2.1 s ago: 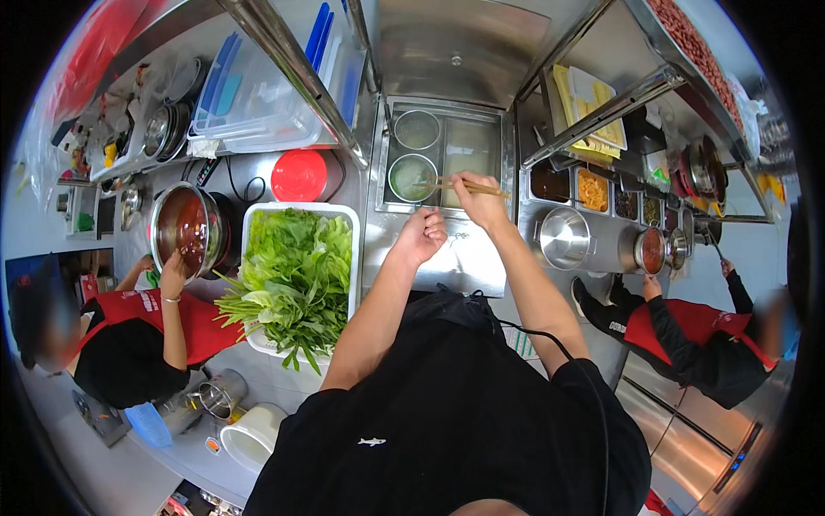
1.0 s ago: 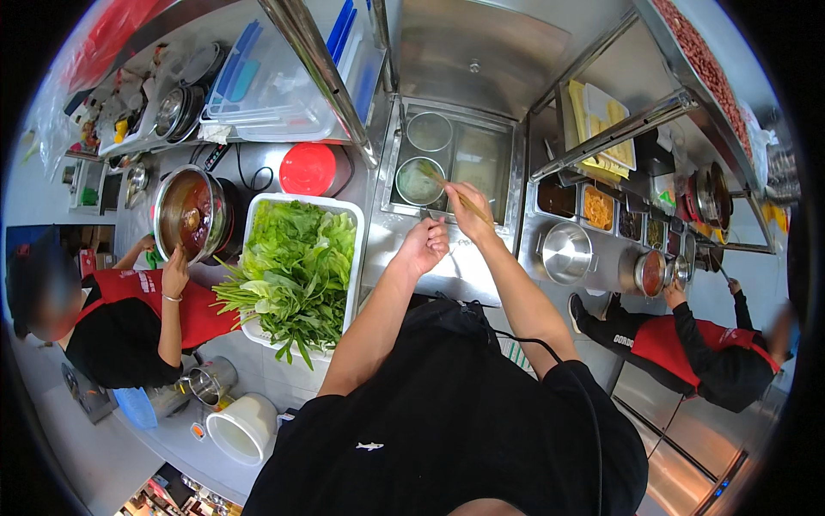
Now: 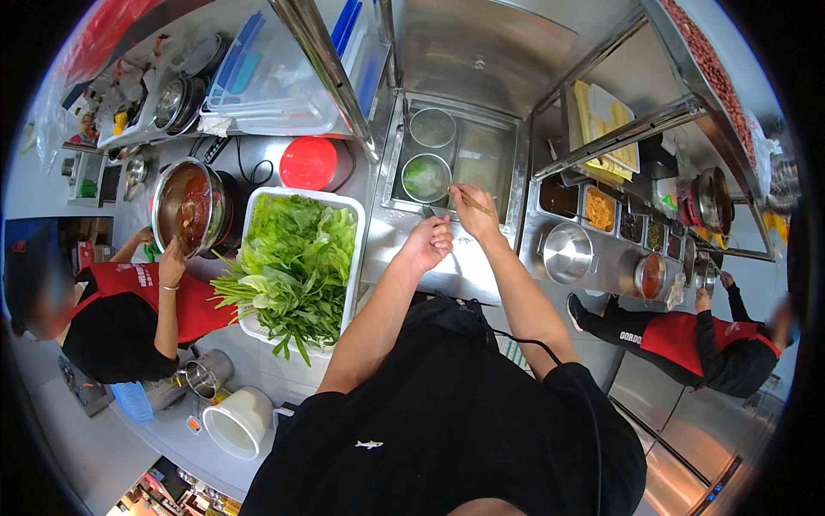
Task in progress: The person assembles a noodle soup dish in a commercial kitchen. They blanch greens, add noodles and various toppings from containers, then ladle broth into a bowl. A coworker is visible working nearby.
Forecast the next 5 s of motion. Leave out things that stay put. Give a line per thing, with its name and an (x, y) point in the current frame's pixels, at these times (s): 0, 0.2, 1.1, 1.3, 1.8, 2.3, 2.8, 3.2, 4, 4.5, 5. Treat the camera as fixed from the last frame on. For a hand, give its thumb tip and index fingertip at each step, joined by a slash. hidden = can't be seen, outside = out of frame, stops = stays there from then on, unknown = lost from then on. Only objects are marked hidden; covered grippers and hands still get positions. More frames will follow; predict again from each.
metal noodle strainer basket with wooden handle: (425, 178) (421, 177) (417, 176) (419, 177) (420, 178) (434, 171) (462, 140) hidden hidden (453, 150) (443, 139)
pair of long wooden chopsticks: (467, 200) (459, 197) (457, 198) (462, 202) (485, 197) (538, 237) (566, 227) hidden hidden (511, 214) (515, 210)
left hand: (442, 219)/(446, 219) (442, 218)/(444, 217) (430, 204)/(423, 211) (431, 206)/(422, 213) (433, 208)/(425, 214) (441, 245)/(435, 255) (472, 277)/(474, 276) (454, 254)/(462, 251) (407, 260)/(415, 260) (426, 251)/(431, 250) (429, 250)/(427, 247)
right hand: (456, 186)/(455, 187) (454, 187)/(451, 190) (446, 190)/(445, 192) (449, 191)/(449, 193) (471, 187)/(471, 192) (541, 227)/(531, 222) (622, 256)/(609, 242) (656, 278)/(640, 268) (512, 205)/(501, 206) (509, 197)/(496, 196) (522, 198)/(507, 192)

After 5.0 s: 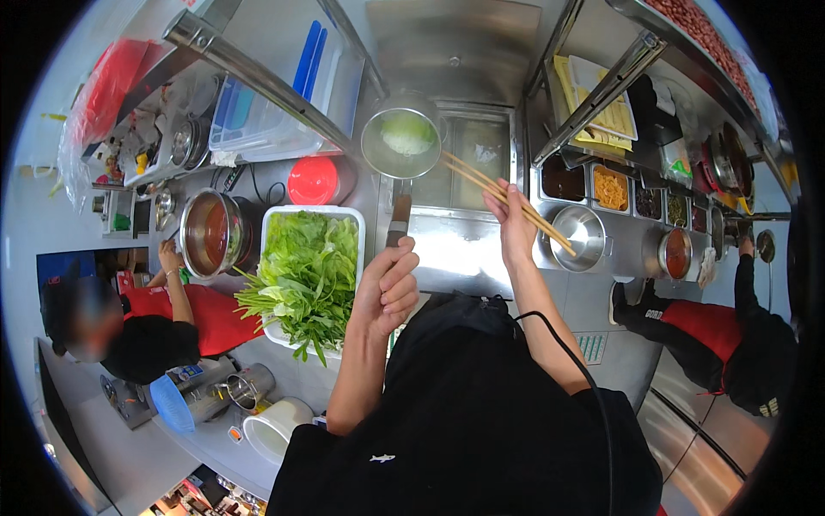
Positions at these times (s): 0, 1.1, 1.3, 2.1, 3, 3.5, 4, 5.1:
metal noodle strainer basket with wooden handle: (401, 142) (411, 139) (415, 146) (429, 147) (411, 183) (412, 179) (407, 175) (415, 181)
pair of long wooden chopsticks: (508, 200) (509, 192) (516, 213) (508, 202) (498, 217) (500, 215) (502, 213) (526, 246)
left hand: (404, 247)/(400, 245) (388, 246)/(393, 247) (388, 251)/(392, 249) (377, 243)/(404, 263) (420, 273)/(433, 275) (432, 270)/(438, 267) (419, 265)/(433, 267) (412, 254)/(407, 266)
right hand: (512, 187)/(499, 183) (519, 183)/(504, 177) (515, 196)/(503, 195) (508, 188)/(495, 183) (503, 206)/(493, 205) (504, 204)/(493, 201) (508, 202)/(498, 200) (540, 240)/(526, 237)

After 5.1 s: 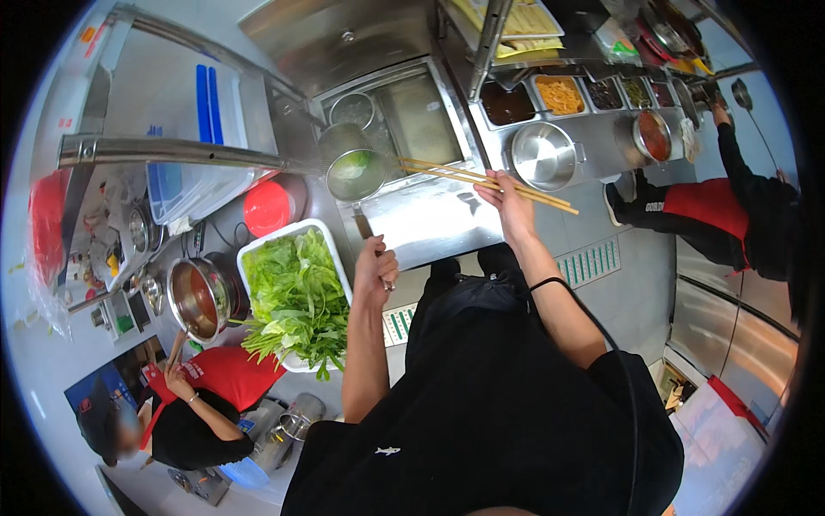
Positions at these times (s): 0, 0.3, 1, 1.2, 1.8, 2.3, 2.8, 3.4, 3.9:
metal noodle strainer basket with wooden handle: (352, 166) (365, 162) (505, 144) (506, 142) (497, 135) (497, 127) (519, 139) (382, 192) (357, 172)
pair of long wooden chopsticks: (490, 183) (518, 185) (635, 193) (632, 187) (626, 191) (639, 196) (656, 206) (585, 211) (547, 213)
left hand: (380, 238)/(379, 251) (391, 232)/(389, 245) (555, 223)/(554, 237) (560, 225)/(559, 237) (535, 214)/(533, 218) (534, 211)/(533, 216) (552, 222)/(558, 238) (365, 237)/(371, 254) (330, 182)/(330, 193)
right hand: (501, 172)/(487, 174) (524, 171)/(505, 172) (635, 180)/(620, 178) (632, 177)/(618, 176) (632, 185)/(619, 185) (634, 189)/(626, 185) (650, 196)/(641, 192) (595, 198)/(579, 197) (565, 207)/(553, 202)

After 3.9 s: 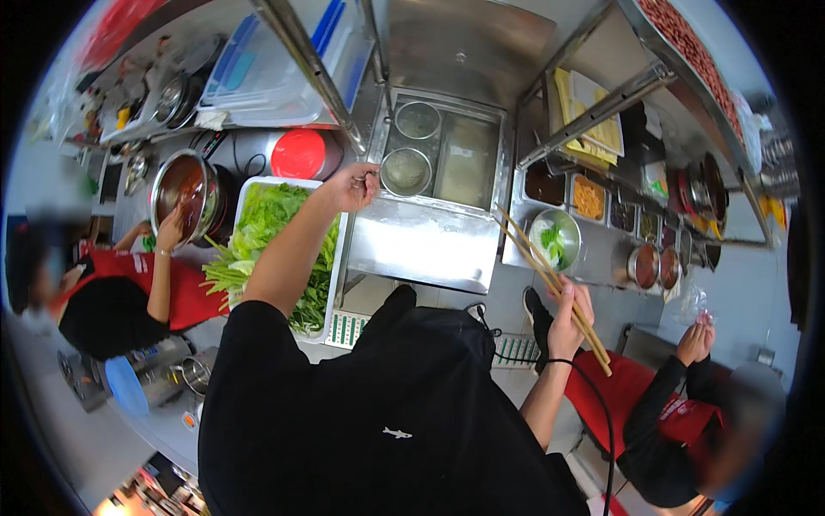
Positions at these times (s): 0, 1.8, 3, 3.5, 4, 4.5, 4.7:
pair of long wooden chopsticks: (552, 284) (224, 110) (276, 82) stops
small metal sauce ladle: hidden hidden hidden hidden (537, 198) (545, 202) (556, 198)
left hand: (376, 166)/(372, 175) (244, 91)/(254, 102) (310, 197)/(319, 198) (500, 252)/(487, 246) (510, 237)/(505, 243) (495, 240)/(496, 252) (496, 231)/(497, 241)
right hand: (569, 285)/(560, 278) (412, 262)/(412, 208) (551, 283)/(550, 276) (575, 210)/(577, 211) (546, 206)/(547, 206) (557, 208)/(551, 209) (572, 212)/(565, 213)

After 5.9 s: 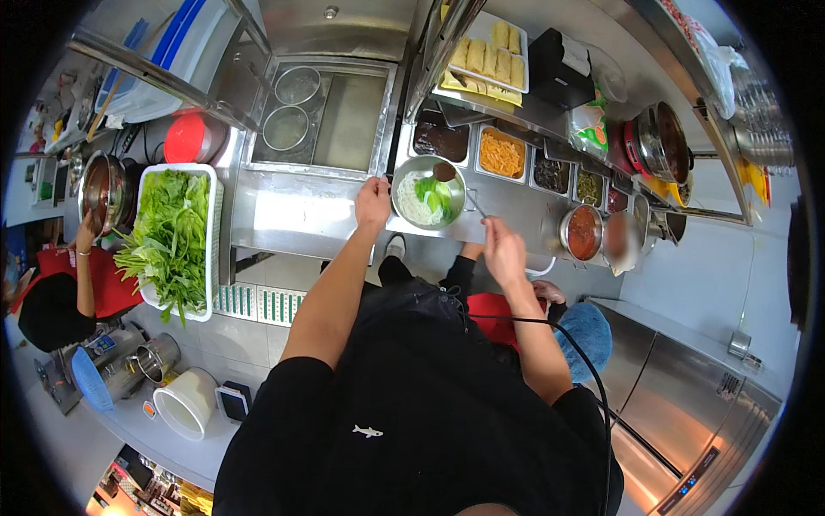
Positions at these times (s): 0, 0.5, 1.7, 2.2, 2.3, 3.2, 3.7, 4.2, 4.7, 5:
small metal sauce ladle: (462, 190) (461, 201) (460, 207) (452, 162) (442, 153) hidden hidden hidden hidden hidden
left hand: (383, 179)/(385, 188) (382, 183)/(384, 189) (381, 194)/(379, 187) (375, 203)/(373, 203) (369, 206)/(370, 208) (362, 196)/(357, 187) (301, 253)/(300, 248) (322, 247)/(322, 242) (322, 239)/(321, 234) (327, 239)/(327, 234)
right hand: (487, 224)/(487, 224) (485, 237)/(487, 232) (493, 231)/(483, 235) (470, 162)/(465, 168) (453, 152)/(451, 168) (521, 182)/(519, 177) (573, 144)/(578, 140) (579, 143)/(587, 136) (573, 143)/(577, 147) (581, 159)/(583, 167)

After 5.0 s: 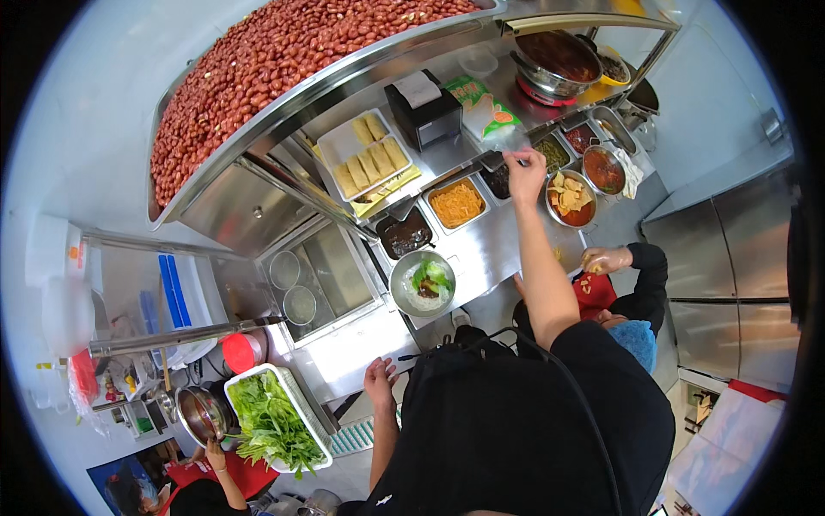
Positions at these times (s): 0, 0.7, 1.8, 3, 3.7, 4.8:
clear disposable plastic glove: (508, 144) (331, 394) (297, 438) (271, 454) (258, 456) (257, 463)
left hand: (380, 363)/(380, 358) (315, 387)/(311, 368) (267, 424)/(280, 411) (260, 436)/(264, 432) (261, 445)/(253, 439) (250, 452)/(244, 447)
right hand: (506, 154)/(514, 158) (324, 370)/(317, 353) (284, 426)/(286, 418) (270, 462)/(235, 433) (258, 451)/(249, 439) (263, 458)/(260, 449)

